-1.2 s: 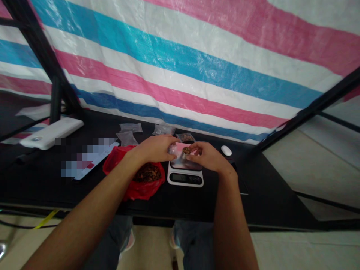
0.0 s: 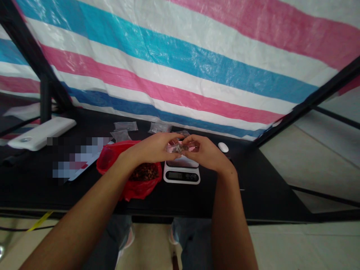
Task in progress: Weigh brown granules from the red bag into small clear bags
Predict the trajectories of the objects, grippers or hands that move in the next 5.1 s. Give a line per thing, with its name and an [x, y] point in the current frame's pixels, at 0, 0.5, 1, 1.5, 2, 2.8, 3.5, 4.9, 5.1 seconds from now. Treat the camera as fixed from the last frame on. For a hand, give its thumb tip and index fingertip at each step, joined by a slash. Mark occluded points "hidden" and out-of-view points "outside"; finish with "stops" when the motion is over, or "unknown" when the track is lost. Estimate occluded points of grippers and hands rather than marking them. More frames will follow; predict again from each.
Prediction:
small clear measuring cup: [182, 149] [180, 142] [186, 137] [182, 153] stops
small clear zip bag: [174, 149] [171, 148] [168, 143] [159, 135] [162, 137] stops
left hand: [179, 155]/[186, 140] [179, 154]/[181, 133] [171, 144]/[171, 127] [161, 138]/[159, 128] [161, 141]/[159, 131] [124, 151]/[135, 149] [121, 146]/[130, 135] [138, 168]/[145, 163] [137, 169]/[143, 165]
right hand: [182, 152]/[180, 146] [171, 143]/[171, 138] [183, 140]/[186, 130] [182, 148]/[182, 139] [182, 139]/[181, 134] [133, 173]/[137, 163] [137, 174]/[130, 172] [146, 169]/[136, 165] [147, 169]/[142, 169]

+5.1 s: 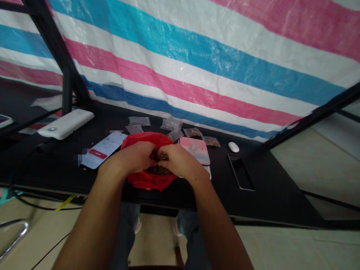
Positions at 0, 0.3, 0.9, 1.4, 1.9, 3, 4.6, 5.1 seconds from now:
left hand: [151, 162]/[157, 159] [155, 168]/[159, 161] [155, 166]/[160, 160] [154, 163]/[160, 161] [154, 162]/[159, 162] [190, 136]/[192, 137] unknown
right hand: [161, 163]/[157, 162] [162, 163]/[157, 162] [192, 140]/[189, 137] [196, 141]/[191, 138] [197, 142]/[192, 139] [213, 123]/[209, 126] [162, 168]/[159, 160] [167, 157]/[161, 160]

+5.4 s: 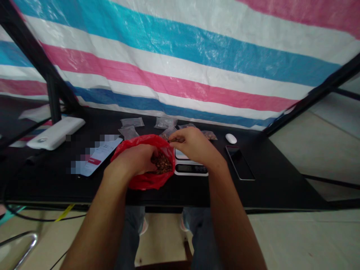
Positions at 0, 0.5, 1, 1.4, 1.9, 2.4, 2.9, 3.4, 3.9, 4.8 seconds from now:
right hand: [172, 145]/[166, 145] [190, 134]/[186, 133] [189, 137]/[186, 134] [190, 137]/[186, 135] [190, 137]/[188, 133] [190, 127]/[188, 124] [203, 148]/[201, 151] [201, 140]/[200, 144] [202, 125]/[197, 129] [201, 124]/[195, 129]

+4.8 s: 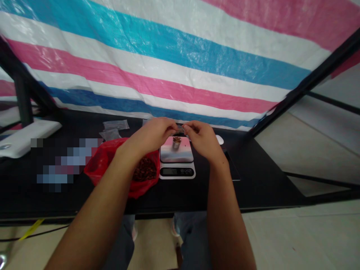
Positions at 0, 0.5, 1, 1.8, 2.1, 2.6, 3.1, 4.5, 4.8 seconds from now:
left hand: [175, 131]/[179, 133] [136, 171]/[144, 167] [136, 170]/[143, 166] [136, 172]/[143, 167] [138, 172]/[144, 167] [140, 169]/[144, 166] [155, 146]/[161, 148] [152, 155]/[155, 156] [147, 158]/[148, 161]
right hand: [184, 126]/[180, 131] [147, 172]/[142, 170] [141, 162]/[138, 165] [176, 134]/[175, 133] [175, 136]/[174, 135] [178, 138]/[174, 138] [180, 139]/[176, 136] [171, 136]/[165, 133] [181, 134]/[176, 132]

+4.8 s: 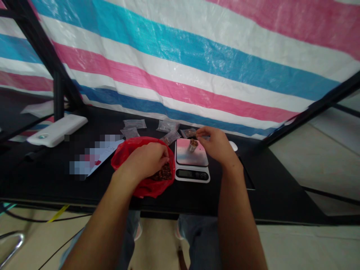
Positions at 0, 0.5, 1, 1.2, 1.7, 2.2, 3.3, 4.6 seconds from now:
small clear measuring cup: [192, 146] [192, 146] [192, 146] [192, 146] [193, 149] [188, 149] [187, 138] hidden
small clear zip bag: [170, 137] [170, 137] [173, 131] [171, 129] [173, 147] [178, 147] [177, 143] [174, 145]
left hand: [166, 157]/[166, 161] [178, 138]/[176, 139] [177, 135]/[174, 132] [176, 126]/[172, 117] [179, 151]/[179, 136] [183, 152]/[184, 136] [183, 149]/[184, 130] [179, 144]/[178, 135]
right hand: [199, 137]/[194, 135] [202, 137]/[195, 136] [204, 140]/[199, 137] [205, 143]/[200, 138] [193, 149]/[191, 144] [186, 151]/[180, 143] [179, 137]/[176, 132] [184, 140]/[183, 142]

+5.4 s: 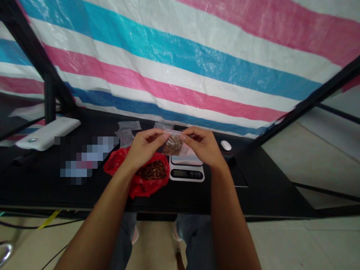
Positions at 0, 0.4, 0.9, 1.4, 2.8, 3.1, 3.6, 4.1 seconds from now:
small clear zip bag: [173, 143] [174, 144] [170, 142] [210, 122] [202, 132] stops
empty clear zip bag: [125, 138] [125, 138] [125, 138] hidden [149, 131] [149, 137] [146, 138] hidden
right hand: [180, 137]/[180, 139] [178, 137]/[179, 141] [178, 135]/[179, 141] [212, 127]/[211, 123] [165, 159]/[159, 163] [145, 169]/[146, 160] [145, 177]/[150, 163] [154, 164]/[150, 158]

